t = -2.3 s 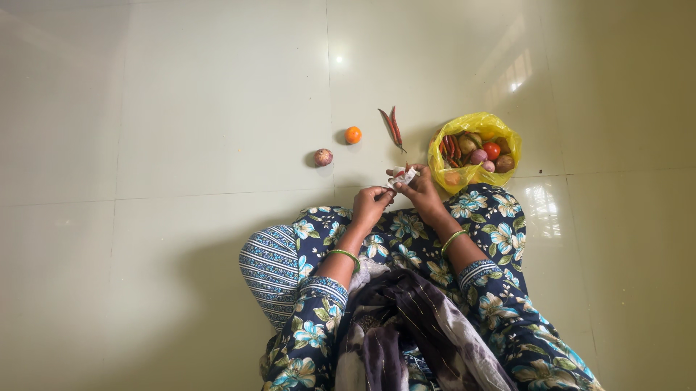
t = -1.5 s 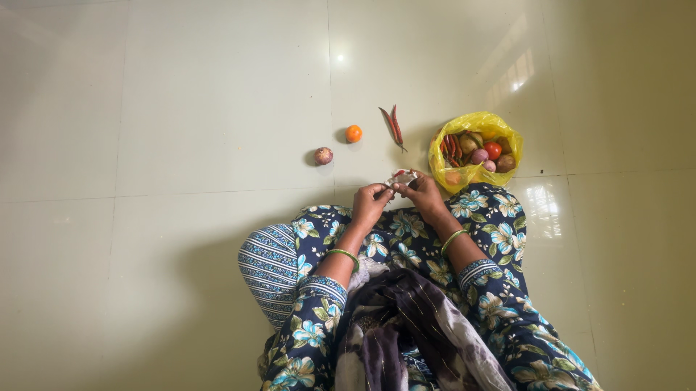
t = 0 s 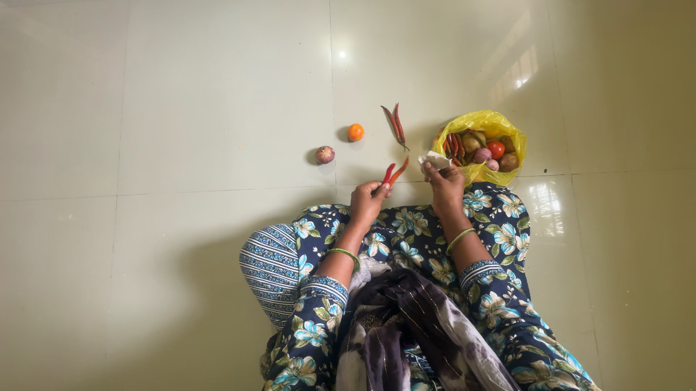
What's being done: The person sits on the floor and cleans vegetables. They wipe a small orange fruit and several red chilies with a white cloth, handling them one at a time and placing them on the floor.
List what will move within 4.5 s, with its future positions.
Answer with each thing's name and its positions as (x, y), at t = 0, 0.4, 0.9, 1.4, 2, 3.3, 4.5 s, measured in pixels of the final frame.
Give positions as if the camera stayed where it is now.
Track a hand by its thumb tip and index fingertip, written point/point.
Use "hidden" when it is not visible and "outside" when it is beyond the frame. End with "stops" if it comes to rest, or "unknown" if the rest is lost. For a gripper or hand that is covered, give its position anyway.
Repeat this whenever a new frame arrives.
white cloth: (435, 161) (401, 180) (404, 178) (421, 165) (437, 161) (413, 177) (403, 181)
pair of red chilies: (394, 174) (394, 171) (392, 186) (400, 180) (401, 179) (397, 192) (392, 172)
left hand: (388, 185)/(390, 187) (387, 188)/(389, 188) (393, 190)/(393, 192) (395, 191)/(393, 193) (392, 192)/(391, 194) (398, 195)/(398, 197) (387, 187)/(389, 189)
right hand: (425, 165)/(426, 160) (396, 186)/(396, 180) (400, 183)/(398, 178) (415, 171)/(414, 165) (431, 162)/(431, 159) (402, 183)/(401, 175) (394, 190)/(399, 173)

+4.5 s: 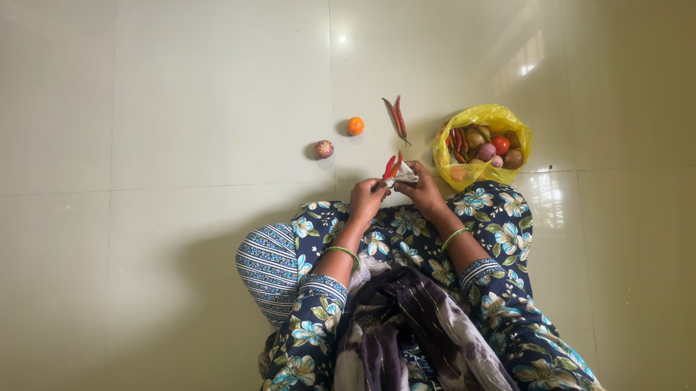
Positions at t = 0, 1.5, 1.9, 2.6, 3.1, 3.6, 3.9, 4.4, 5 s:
white cloth: (403, 176) (419, 165) (409, 171) (402, 183) (412, 175) (429, 157) (411, 162) (398, 174) (402, 181)
left hand: (387, 182)/(390, 184) (389, 185)/(392, 187) (382, 179)/(387, 181) (387, 184)/(390, 184) (395, 189)/(394, 191) (386, 180)/(389, 183) (386, 178)/(393, 187) (385, 178)/(390, 190) (392, 185)/(393, 198)
right hand: (394, 185)/(399, 168) (407, 172)/(412, 163) (399, 183)/(401, 172) (393, 186)/(395, 169) (403, 175)/(404, 166) (428, 160)/(434, 151) (414, 165)/(410, 158) (413, 166)/(403, 165) (404, 175)/(406, 168)

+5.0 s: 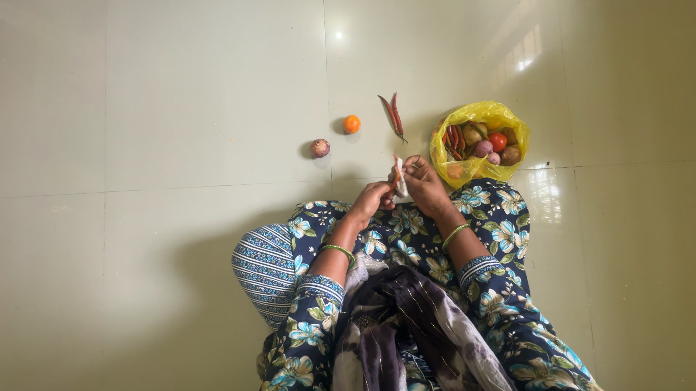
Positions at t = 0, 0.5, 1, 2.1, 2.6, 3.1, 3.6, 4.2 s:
white cloth: (400, 179) (422, 162) (401, 172) (425, 161) (413, 168) (406, 173) stops
pair of red chilies: (396, 176) (407, 183) (386, 164) (396, 177) (376, 136) (379, 117) (385, 117) (380, 122)
left hand: (389, 183)/(391, 196) (395, 192)/(395, 204) (379, 174)/(385, 182) (389, 185)/(389, 188) (372, 152)/(375, 157) (378, 129)/(375, 135) (381, 129)/(381, 130) (374, 136)/(371, 131)
right hand: (402, 173)/(404, 165) (426, 158)/(431, 153) (408, 167)/(414, 161) (431, 157)/(444, 152) (419, 165)/(431, 159) (410, 169)/(423, 162) stops

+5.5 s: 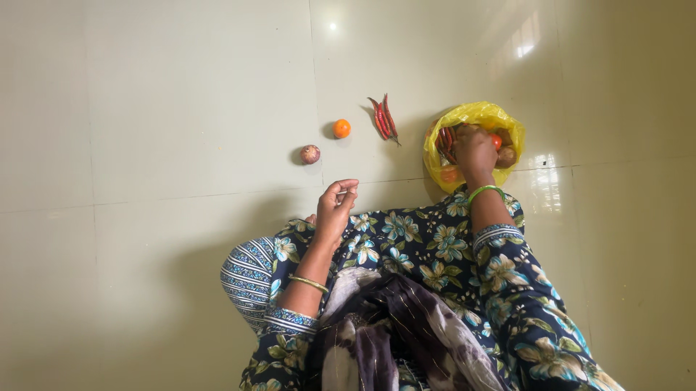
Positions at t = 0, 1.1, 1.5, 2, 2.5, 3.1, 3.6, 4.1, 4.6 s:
white cloth: hidden hidden hidden hidden hidden hidden hidden (455, 172) (401, 188)
pair of red chilies: hidden hidden hidden hidden hidden hidden hidden (443, 147) (390, 176)
left hand: (355, 189)/(358, 184) (359, 192)/(361, 186) (362, 192)/(364, 185) (364, 192)/(365, 185) (365, 193)/(366, 186) (365, 193)/(367, 186) (364, 193)/(366, 185) (366, 190)/(368, 184) (384, 193)/(384, 187)
right hand: (458, 142)/(461, 135) (440, 138)/(449, 143) (445, 146)/(452, 143) (445, 147)/(456, 150) (451, 151)/(454, 153) (449, 148)/(453, 151) (441, 152)/(455, 150) (443, 152)/(444, 157) (390, 195)/(391, 194)

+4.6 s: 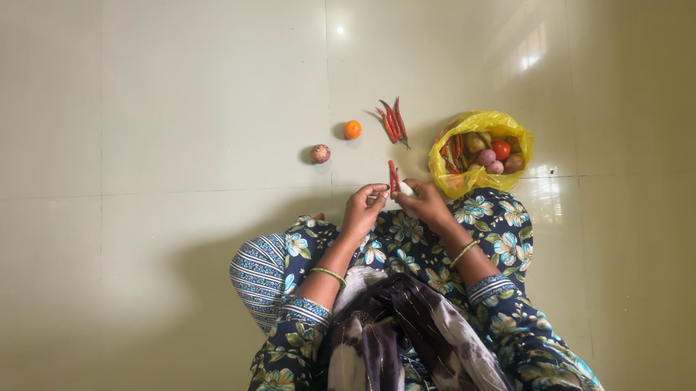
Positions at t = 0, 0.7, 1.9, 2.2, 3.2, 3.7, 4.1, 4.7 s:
white cloth: (405, 189) (405, 182) (406, 169) (404, 167) hidden hidden hidden (404, 166)
pair of red chilies: (394, 177) (396, 177) (385, 161) (384, 159) (402, 160) (406, 160) (401, 172) (397, 170)
left hand: (388, 194)/(388, 188) (389, 197)/(390, 191) (384, 180)/(385, 177) (383, 178)/(384, 172) (388, 179)/(392, 180) (389, 183)/(394, 181) stops
right hand: (394, 196)/(395, 195) (390, 190)/(393, 179) (413, 169)/(411, 152) (409, 170)/(421, 158) (396, 192)/(383, 171) (395, 186)/(389, 168) (417, 162)/(417, 154) (413, 167)/(398, 163)

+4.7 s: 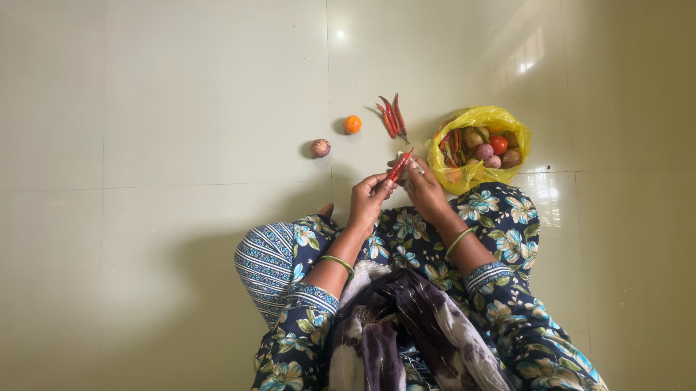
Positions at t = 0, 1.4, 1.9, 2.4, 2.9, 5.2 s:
white cloth: (405, 163) (410, 175) (462, 148) (470, 144) (469, 146) (403, 180)
pair of red chilies: (398, 167) (412, 166) (448, 150) (456, 146) (455, 149) (407, 170)
left hand: (390, 183)/(394, 176) (401, 189)/(400, 182) (425, 227)/(416, 211) (452, 257)/(448, 247) (445, 259)/(452, 240) unknown
right hand: (414, 164)/(399, 161) (414, 166)/(400, 169) (469, 140)/(457, 139) (477, 137)/(465, 133) (476, 139)/(464, 135) (407, 172)/(397, 179)

